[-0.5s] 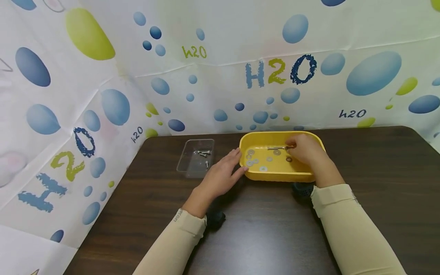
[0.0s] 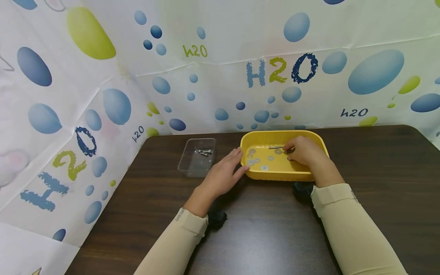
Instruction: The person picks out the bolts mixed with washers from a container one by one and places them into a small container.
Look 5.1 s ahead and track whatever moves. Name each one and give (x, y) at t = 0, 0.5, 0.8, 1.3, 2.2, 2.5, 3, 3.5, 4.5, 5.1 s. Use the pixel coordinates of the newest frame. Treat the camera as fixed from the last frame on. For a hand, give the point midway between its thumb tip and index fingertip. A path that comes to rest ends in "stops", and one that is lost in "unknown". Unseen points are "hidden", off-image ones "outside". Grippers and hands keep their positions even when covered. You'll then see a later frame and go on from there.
silver metal bolt: (289, 150) (286, 152) (287, 152) (286, 153) (277, 145) (262, 143) (240, 145) (205, 155) (192, 167) (193, 169)
right hand: (280, 154) (280, 156) (279, 155) (279, 158) (270, 145) (255, 143) (231, 145) (200, 156) (185, 166) (185, 169)

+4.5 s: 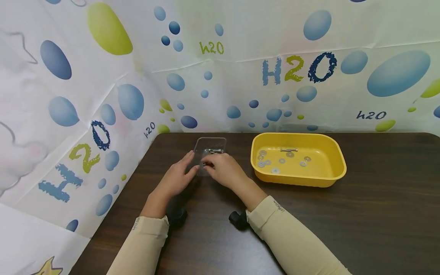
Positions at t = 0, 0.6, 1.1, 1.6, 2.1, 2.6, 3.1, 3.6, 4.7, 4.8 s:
silver metal bolt: (204, 165) (205, 167) (205, 167) (206, 166) (213, 164) (220, 162) stops
right hand: (197, 164) (197, 166) (197, 166) (198, 167) (208, 159) (242, 143) (271, 136) (284, 144) (286, 158) (287, 157)

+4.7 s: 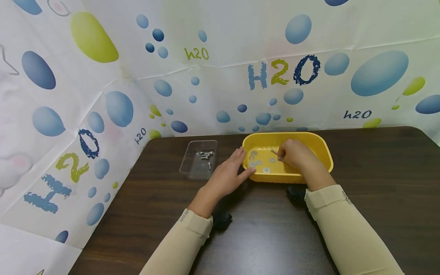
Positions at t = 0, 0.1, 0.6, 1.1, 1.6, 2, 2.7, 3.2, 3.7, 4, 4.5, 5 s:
silver metal bolt: (280, 157) (280, 157) (278, 154) (279, 152) (276, 153) (275, 155) (266, 145) (240, 145) (219, 151) (208, 155) (200, 163) (201, 167)
right hand: (275, 159) (276, 159) (272, 156) (272, 156) (272, 159) (268, 154) (259, 146) (234, 145) (212, 152) (203, 156) (194, 165) (194, 168)

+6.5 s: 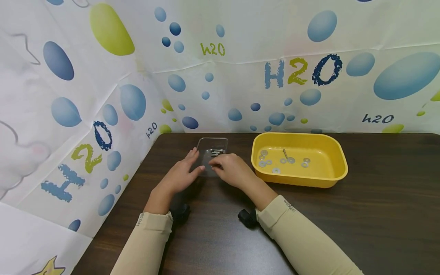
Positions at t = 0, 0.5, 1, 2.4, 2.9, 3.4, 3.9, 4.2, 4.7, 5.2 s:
silver metal bolt: (285, 154) (285, 154) hidden (283, 155) (281, 156) (281, 157) (279, 157) (277, 155) (273, 146) (261, 142)
left hand: (196, 159) (196, 158) (210, 151) (254, 160) unknown
right hand: (205, 166) (213, 159) (242, 143) (274, 157) (275, 158) (276, 159) (273, 158) (269, 155) (265, 147) (254, 143)

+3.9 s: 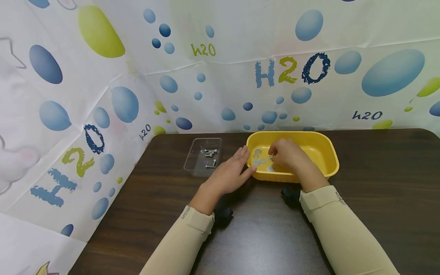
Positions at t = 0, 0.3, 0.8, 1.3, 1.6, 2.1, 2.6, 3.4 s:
silver metal bolt: (272, 156) (269, 153) (265, 145) (253, 141) (238, 145) (208, 152) (204, 160) hidden
right hand: (266, 157) (262, 154) (258, 145) (247, 142) (232, 146) (205, 154) (197, 162) unknown

